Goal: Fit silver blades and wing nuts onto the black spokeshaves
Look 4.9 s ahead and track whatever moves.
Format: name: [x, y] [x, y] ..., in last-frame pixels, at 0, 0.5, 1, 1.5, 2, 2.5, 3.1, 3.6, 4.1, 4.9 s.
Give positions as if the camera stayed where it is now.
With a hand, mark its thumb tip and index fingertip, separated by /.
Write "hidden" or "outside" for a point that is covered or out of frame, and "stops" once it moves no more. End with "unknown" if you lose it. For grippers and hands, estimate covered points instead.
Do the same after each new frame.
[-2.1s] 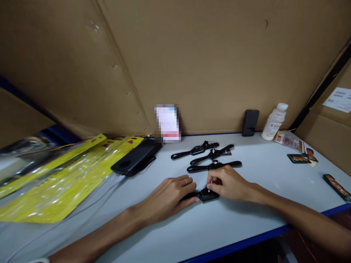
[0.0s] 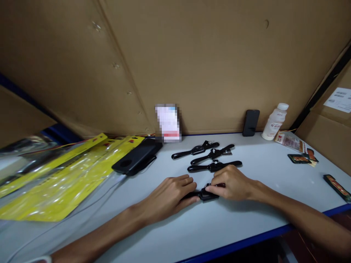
black spokeshave: [197, 150] [197, 150] [197, 150] [197, 150] [197, 150] [197, 150] [197, 150] [197, 150] [197, 150] [189, 155]
left hand: [201, 196]/[191, 198] [200, 196]/[191, 197] [200, 197]/[195, 198] [199, 197]/[200, 194] [200, 198]/[204, 188] [200, 197]/[208, 184] [200, 196]/[201, 190] [199, 195]/[206, 184] [186, 165]/[193, 154] [176, 162]/[179, 160]
right hand: [206, 188]/[215, 196] [205, 184]/[208, 191] [222, 192]/[219, 190] [222, 191]/[218, 191] [215, 189]/[209, 188] [206, 190]/[209, 186] [209, 185]/[210, 186] [208, 184]/[209, 185] [231, 150]/[228, 154] [216, 169]/[217, 157]

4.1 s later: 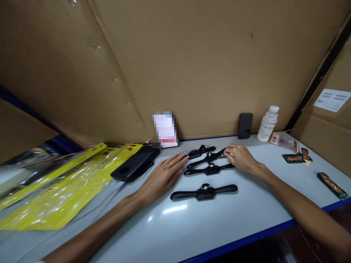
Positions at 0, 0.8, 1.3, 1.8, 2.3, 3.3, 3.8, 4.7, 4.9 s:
black spokeshave: [205, 193] [205, 193] [205, 191] [201, 174] stops
black spokeshave: [195, 153] [186, 160] [182, 156] [202, 197] [205, 204] stops
silver slotted blade: [223, 155] [223, 155] [223, 155] [223, 155] [223, 155] [223, 155] [223, 154] [208, 182] [206, 194]
small black cap plate: [202, 148] [202, 148] [202, 148] [202, 148] [202, 148] [232, 163] [232, 174] stops
silver wing nut: [205, 188] [205, 188] [206, 186] [201, 170] stops
left hand: [182, 170]/[190, 158] [173, 167]/[176, 165] [178, 164]/[172, 170] [198, 207]/[184, 204] [198, 214]/[187, 209] [199, 212]/[188, 208] [199, 211]/[186, 209] [194, 204]/[188, 208] [194, 202]/[188, 207]
right hand: [227, 153]/[225, 157] [212, 172]/[213, 161] [201, 207]/[200, 167] [212, 157]/[209, 149] [207, 148]/[198, 146] [229, 165]/[231, 163] [223, 158]/[222, 153] [209, 177]/[211, 176] [205, 189]/[206, 188]

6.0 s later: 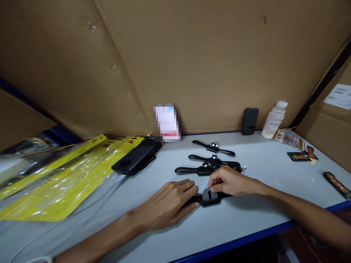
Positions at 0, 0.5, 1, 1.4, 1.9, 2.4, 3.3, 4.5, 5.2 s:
small black cap plate: [238, 169] [238, 169] [236, 171] [234, 169] [214, 185] [212, 196] [208, 197] stops
silver wing nut: [244, 168] [244, 168] [244, 168] [244, 168] [244, 168] [244, 168] [239, 168] hidden [207, 188]
left hand: [198, 201]/[192, 202] [198, 200]/[192, 202] [197, 200]/[191, 203] [198, 200]/[192, 202] [198, 201]/[193, 201] [198, 201]/[193, 201] [198, 200]/[191, 203] [198, 200]/[193, 202] [197, 200]/[203, 192]
right hand: [212, 191]/[209, 194] [223, 156]/[230, 164] [240, 175]/[237, 173] [237, 174]/[237, 173] [216, 185]/[213, 184] [211, 193]/[210, 196] [244, 170]/[242, 171] [206, 190]/[206, 194] [207, 191]/[207, 191]

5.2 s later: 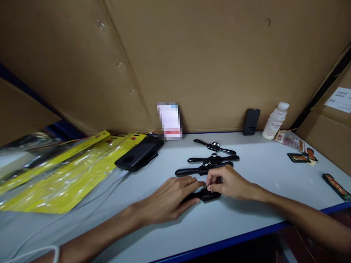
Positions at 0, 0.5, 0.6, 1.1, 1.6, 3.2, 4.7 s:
left hand: [198, 198]/[204, 189] [197, 197]/[198, 197] [198, 197]/[197, 198] stops
right hand: [208, 189]/[208, 189] [206, 186]/[211, 189] [205, 186]/[211, 189] [214, 178]/[214, 183] [209, 190]/[204, 194] [211, 189]/[214, 197] [224, 190]/[220, 190]

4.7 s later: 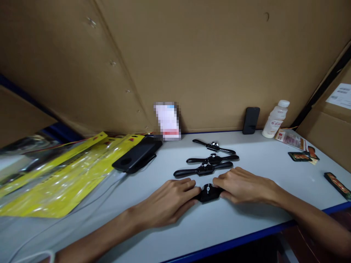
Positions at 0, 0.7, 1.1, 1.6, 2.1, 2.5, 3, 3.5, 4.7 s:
black spokeshave: [205, 169] [205, 169] [205, 169] [205, 169] [205, 169] [205, 169] [210, 155] stops
black spokeshave: [214, 159] [214, 159] [214, 159] [214, 159] [214, 159] [214, 159] [217, 149] [215, 146] [215, 146]
black spokeshave: [213, 147] [213, 147] [213, 147] [213, 147] [214, 147] [228, 148] [228, 144] [209, 186] [202, 190]
black spokeshave: [208, 194] [208, 194] [207, 194] [206, 195] [203, 180] [203, 178] [207, 163] [207, 160] [207, 160]
small black cap plate: [208, 193] [208, 193] [208, 193] [208, 193] [203, 179] [203, 177] [207, 162] [207, 160] [207, 160]
silver wing nut: [208, 188] [208, 188] [208, 188] [208, 188] [202, 176] [202, 173] [206, 159] [208, 157] [208, 157]
silver wing nut: [205, 165] [205, 165] [205, 165] [205, 165] [205, 165] [205, 165] [210, 151] stops
left hand: [197, 199]/[195, 201] [195, 199]/[195, 202] [195, 198]/[195, 202] [196, 198]/[195, 201] [192, 184]/[194, 185] [191, 179]/[189, 181] [190, 165]/[189, 159] [200, 196]/[202, 186] [199, 194]/[201, 187]
right hand: [224, 191]/[219, 191] [221, 192]/[216, 192] [223, 191]/[216, 192] [206, 191]/[208, 190] [224, 149]/[224, 146] [239, 155]/[237, 151] [241, 153]/[238, 150] [227, 188]/[224, 185] [207, 183]/[209, 184]

